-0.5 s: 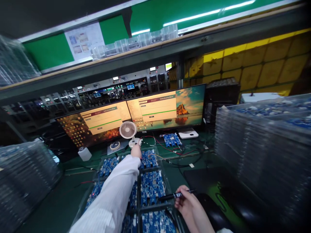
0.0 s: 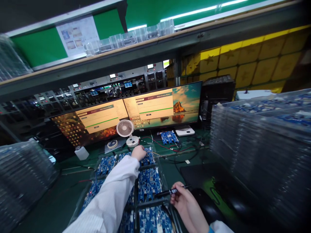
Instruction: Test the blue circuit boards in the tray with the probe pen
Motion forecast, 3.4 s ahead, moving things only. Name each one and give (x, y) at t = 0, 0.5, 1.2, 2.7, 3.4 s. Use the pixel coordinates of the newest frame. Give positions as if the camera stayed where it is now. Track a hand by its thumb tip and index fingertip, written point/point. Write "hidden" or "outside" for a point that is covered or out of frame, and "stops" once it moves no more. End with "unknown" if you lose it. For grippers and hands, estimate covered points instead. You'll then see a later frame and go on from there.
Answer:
black probe pen: (172, 191) (176, 187) (178, 184) (175, 186) (162, 199)
red and black test cable: (141, 142) (141, 143) (143, 161) (137, 155) (139, 154)
left hand: (143, 152)/(144, 150) (145, 153)/(146, 153) (151, 180)/(153, 177) (134, 168)/(140, 162) (136, 169)/(145, 163)
right hand: (177, 185)/(176, 187) (181, 182)/(181, 183) (184, 180)/(184, 182) (176, 184)/(175, 185) (161, 209)/(153, 208)

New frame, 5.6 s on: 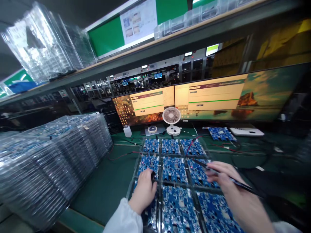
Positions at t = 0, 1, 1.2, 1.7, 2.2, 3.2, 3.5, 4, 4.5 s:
black probe pen: hidden (159, 161) (159, 161) (165, 163) (177, 174) (277, 197) stops
long red and black test lead: (131, 153) (131, 153) (131, 153) (131, 153) (131, 153) (129, 150) (132, 154) (133, 155) (152, 153)
left hand: (154, 183)/(154, 173) (151, 185)/(154, 174) (152, 184)/(154, 174) (151, 174)/(154, 174) (163, 185)/(165, 185) (141, 153)/(142, 152) (148, 161)/(148, 162) (152, 158)/(153, 160) (175, 167)/(177, 167)

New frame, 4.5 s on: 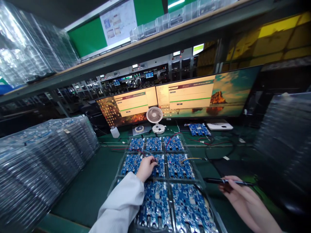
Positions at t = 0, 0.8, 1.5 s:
long red and black test lead: (136, 151) (136, 152) (126, 150)
left hand: (156, 163)/(157, 163) (156, 164)/(157, 166) (142, 152)/(142, 150)

